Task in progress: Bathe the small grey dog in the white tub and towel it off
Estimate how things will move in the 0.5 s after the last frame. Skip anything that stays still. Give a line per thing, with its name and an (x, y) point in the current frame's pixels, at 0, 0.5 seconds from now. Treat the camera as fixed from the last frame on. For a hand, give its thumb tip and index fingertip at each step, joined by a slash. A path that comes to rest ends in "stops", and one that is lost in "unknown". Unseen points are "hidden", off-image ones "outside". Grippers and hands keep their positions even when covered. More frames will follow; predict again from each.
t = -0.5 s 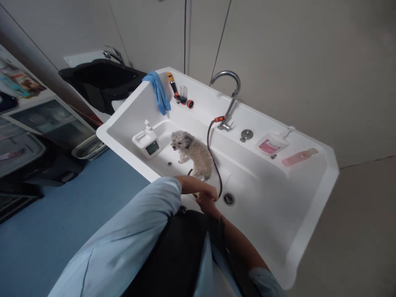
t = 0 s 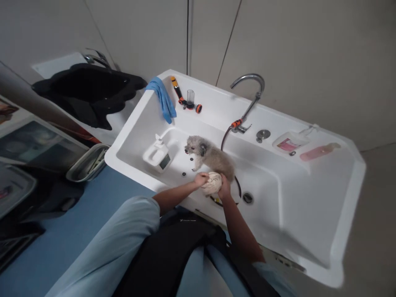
beige towel: (212, 183) (198, 171)
left hand: (208, 173)/(206, 176) (189, 162)/(190, 163)
right hand: (218, 173)/(216, 176) (209, 171)/(207, 173)

